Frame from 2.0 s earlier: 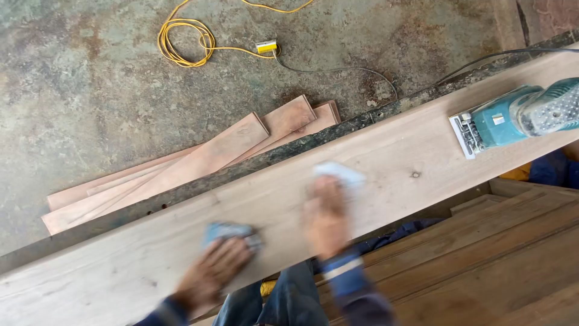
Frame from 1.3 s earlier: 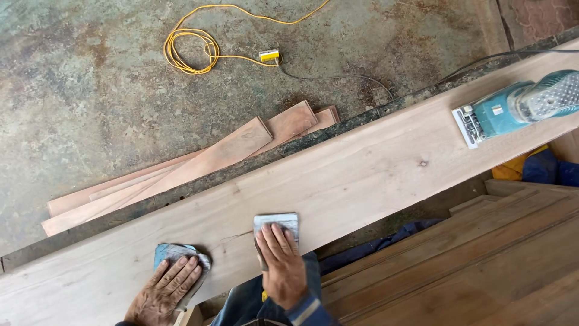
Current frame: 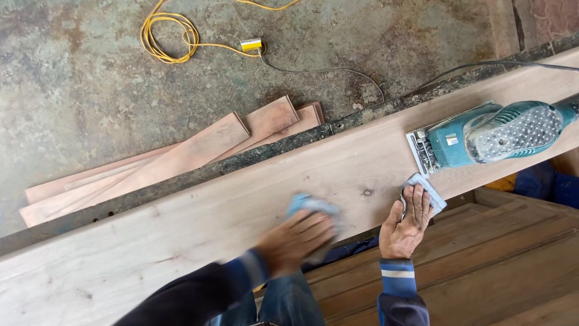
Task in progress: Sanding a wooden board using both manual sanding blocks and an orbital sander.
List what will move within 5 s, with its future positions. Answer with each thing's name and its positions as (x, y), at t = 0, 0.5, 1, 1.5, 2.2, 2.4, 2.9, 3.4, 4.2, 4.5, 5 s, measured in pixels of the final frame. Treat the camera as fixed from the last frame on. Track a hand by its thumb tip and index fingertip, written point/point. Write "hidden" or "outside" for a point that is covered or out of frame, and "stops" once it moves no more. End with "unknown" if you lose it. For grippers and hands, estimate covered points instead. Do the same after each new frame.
crumpled blue-gray sandpaper pad: (314, 217) (204, 262) (165, 276) (166, 281) (263, 234) (147, 284) outside outside outside outside outside
flat pale blue sanding block: (423, 197) (420, 200) (382, 191) (332, 228) (370, 204) (228, 245) (154, 285) (195, 277) (108, 259) (81, 253) (281, 165)
left hand: (309, 251)/(332, 233) (205, 292)/(230, 273) (173, 318)/(182, 279) (184, 322)/(190, 278) (268, 270)/(276, 236) (167, 307)/(153, 270) outside outside outside outside outside
right hand: (397, 202)/(407, 189) (382, 205)/(394, 191) (365, 202)/(368, 190) (336, 251)/(337, 232) (351, 226)/(351, 211) (233, 274)/(216, 258) (174, 304)/(146, 303) (211, 297)/(187, 294) (176, 227)/(171, 203) (80, 263)/(80, 234) (269, 188)/(276, 159)

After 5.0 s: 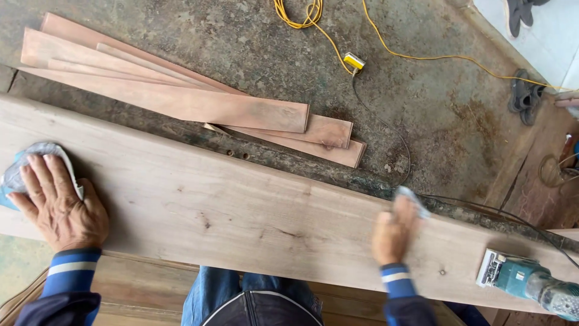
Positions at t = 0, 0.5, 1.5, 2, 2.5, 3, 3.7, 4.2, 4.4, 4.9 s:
crumpled blue-gray sandpaper pad: (39, 170) (43, 157) (32, 148) (85, 177) (89, 162) (53, 144) (19, 169) (18, 172) stops
flat pale blue sanding block: (410, 203) (466, 237) (350, 205) (284, 187) (219, 161) (151, 124) (80, 102) (83, 101) (83, 109) (45, 94)
left hand: (87, 181)/(50, 155) (70, 174)/(38, 146) (82, 179)/(51, 135) (113, 196)/(101, 171) (103, 175)/(93, 155) (88, 177)/(71, 133) (57, 192)/(30, 153) (57, 195)/(28, 157) stops
right hand: (388, 212)/(403, 194) (451, 239)/(455, 225) (222, 156)/(236, 131) (276, 191)/(288, 170) (197, 193)/(201, 166) (136, 159)/(134, 127) (84, 140)/(61, 109) (86, 138)/(62, 106) (94, 148)/(67, 118) (59, 134)/(27, 102)

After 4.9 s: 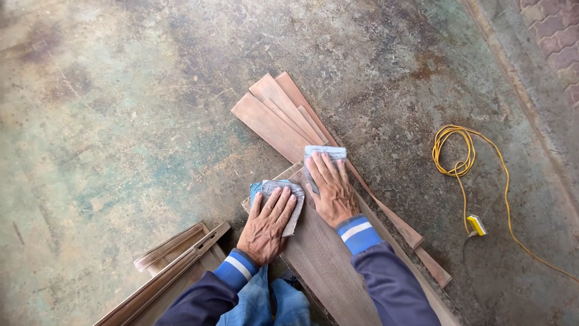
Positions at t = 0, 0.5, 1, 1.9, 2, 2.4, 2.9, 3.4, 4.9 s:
crumpled blue-gray sandpaper pad: (278, 200) (275, 200) (198, 174) (232, 179) (244, 188) (263, 192) (263, 186) (260, 203) outside
flat pale blue sanding block: (325, 160) (359, 210) (397, 294) (308, 244) (293, 230) outside outside (341, 278) outside
left hand: (287, 229)/(294, 196) (285, 228)/(292, 196) (206, 190)/(199, 164) (233, 196)/(234, 168) (243, 207)/(245, 176) (260, 216)/(265, 185) (259, 206)/(263, 177) (258, 225)/(259, 194) outside
right hand: (310, 187)/(311, 159) (336, 232)/(343, 207) (368, 302)/(382, 281) (277, 257)/(289, 236) (269, 252)/(280, 230) outside outside (309, 302)/(325, 275) outside

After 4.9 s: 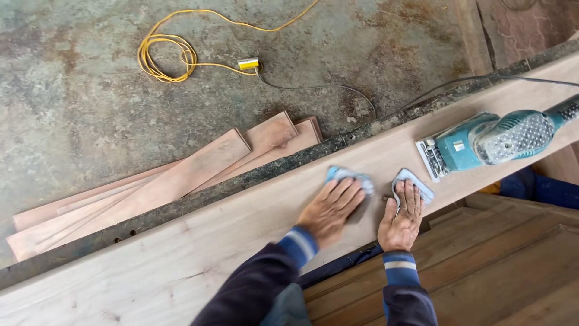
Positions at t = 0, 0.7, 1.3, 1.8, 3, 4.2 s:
crumpled blue-gray sandpaper pad: (349, 187) (367, 150) (321, 157) (175, 213) (129, 230) (128, 229)
flat pale blue sanding block: (412, 187) (405, 185) (401, 189) (408, 188) (278, 187) (159, 224)
left hand: (344, 214)/(362, 189) (359, 174)/(375, 151) (322, 179)/(322, 152) (197, 229)/(189, 200) (136, 249)/(123, 223) (141, 248)/(125, 219)
right hand: (391, 198)/(400, 183) (382, 196)/(392, 180) (379, 198)/(390, 182) (386, 196)/(396, 182) (276, 192)/(272, 183) (161, 233)/(158, 208)

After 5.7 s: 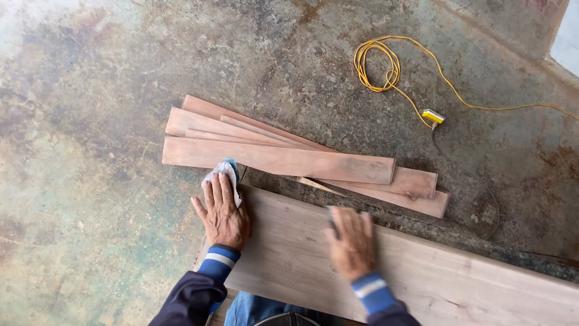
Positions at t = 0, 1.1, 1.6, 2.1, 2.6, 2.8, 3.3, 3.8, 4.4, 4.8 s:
crumpled blue-gray sandpaper pad: (223, 179) (225, 176) (215, 173) (214, 171) (226, 174) (224, 176) (304, 203) (366, 228) (503, 251) (506, 250)
flat pale blue sanding block: (334, 220) (274, 200) (257, 183) (295, 191) (386, 230) (395, 221) (477, 255) (390, 239) (577, 275) outside
left hand: (240, 204)/(221, 176) (241, 191)/(217, 172) (229, 189)/(206, 169) (227, 187)/(206, 167) (247, 193)/(232, 166) (244, 199)/(228, 168) (309, 210)/(306, 195) (366, 235)/(374, 207) (503, 269)/(509, 241) (503, 265)/(511, 241)
right hand: (328, 228)/(334, 207) (272, 208)/(270, 180) (265, 205)/(251, 179) (295, 216)/(284, 191) (384, 246)/(389, 219) (372, 240)/(383, 215) (473, 262)/(474, 247) (384, 246)/(394, 222) (543, 272)/(550, 262) outside

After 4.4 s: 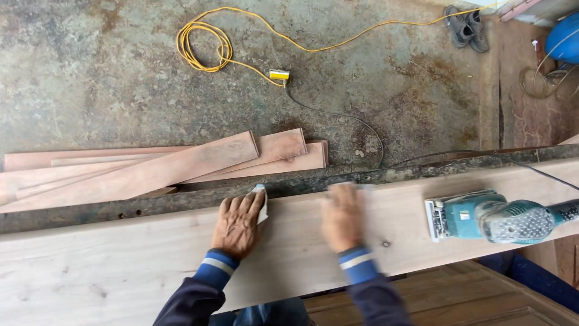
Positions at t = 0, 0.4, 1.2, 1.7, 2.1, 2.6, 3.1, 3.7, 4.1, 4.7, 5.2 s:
crumpled blue-gray sandpaper pad: (259, 201) (261, 199) (257, 196) (253, 191) (73, 245) (17, 297) (52, 311) (22, 317) outside outside outside
flat pale blue sanding block: (353, 191) (411, 183) (307, 195) (288, 191) (197, 206) (74, 227) outside outside (131, 237) (217, 205) (227, 217)
left hand: (264, 219)/(261, 188) (264, 215)/(263, 188) (261, 213)/(259, 185) (251, 205)/(254, 182) (100, 259)/(80, 229) (61, 290)/(11, 284) (84, 296)/(53, 294) (64, 312)/(11, 305) (26, 307)/outside outside outside
right hand: (325, 201)/(331, 188) (386, 196)/(392, 178) (292, 209)/(292, 191) (276, 206)/(279, 185) unknown

